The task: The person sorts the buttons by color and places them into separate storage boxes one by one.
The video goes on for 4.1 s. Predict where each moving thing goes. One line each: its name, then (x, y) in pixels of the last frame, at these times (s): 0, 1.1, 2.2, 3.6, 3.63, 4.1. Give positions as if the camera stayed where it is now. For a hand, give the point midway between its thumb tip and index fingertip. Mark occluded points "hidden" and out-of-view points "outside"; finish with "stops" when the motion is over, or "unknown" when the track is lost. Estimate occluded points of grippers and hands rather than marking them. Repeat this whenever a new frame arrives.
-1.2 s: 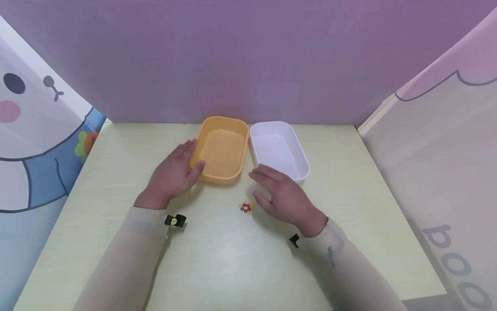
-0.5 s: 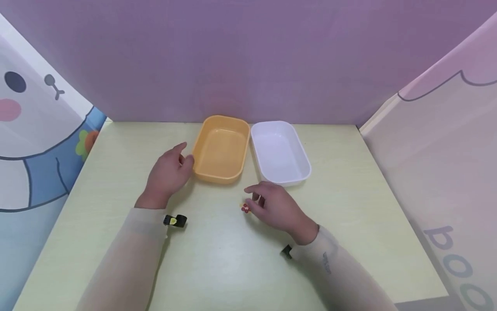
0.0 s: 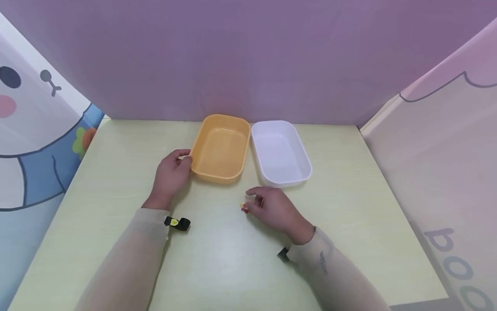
right hand: (245, 201) (246, 207) (249, 210) stops

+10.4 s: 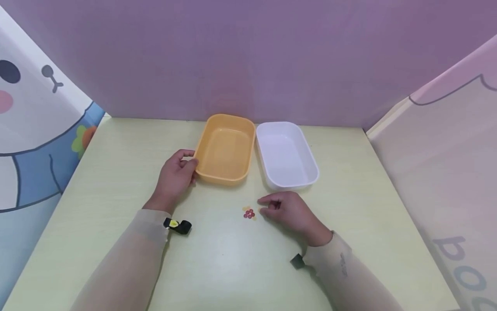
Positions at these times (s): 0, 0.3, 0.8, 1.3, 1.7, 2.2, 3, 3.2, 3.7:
small yellow button: (260, 210) (259, 208) (260, 208) (262, 207) (262, 207) (263, 208) (264, 209) (264, 204) (255, 188)
right hand: (258, 209) (259, 210) (259, 211) (262, 208) (263, 207) (263, 209) (265, 207) (264, 202) (255, 184)

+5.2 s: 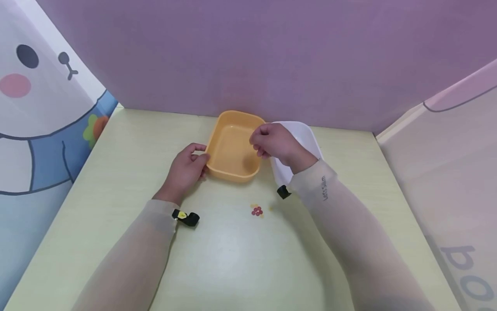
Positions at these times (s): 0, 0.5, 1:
right hand: (251, 142) (257, 148) (267, 183)

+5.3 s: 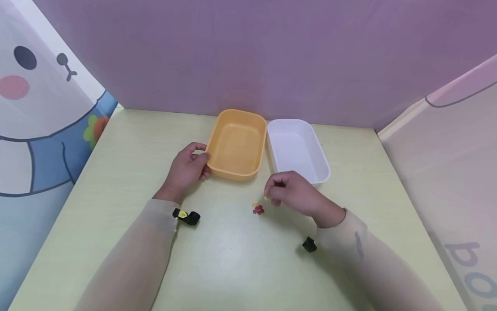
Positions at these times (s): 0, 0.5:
small yellow button: (266, 198) (266, 164)
right hand: (267, 195) (266, 160)

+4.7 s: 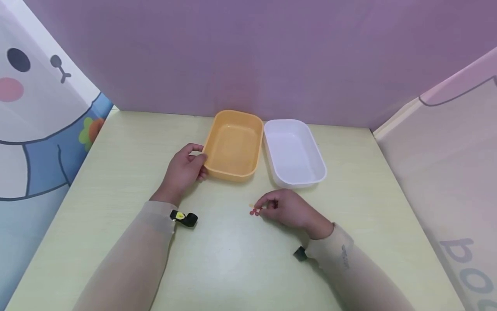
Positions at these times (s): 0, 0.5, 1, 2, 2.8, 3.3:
small yellow button: (255, 208) hidden hidden (262, 210) (265, 206) (269, 185)
right hand: (257, 212) (258, 214) (259, 216) (263, 209) (267, 208) (268, 189)

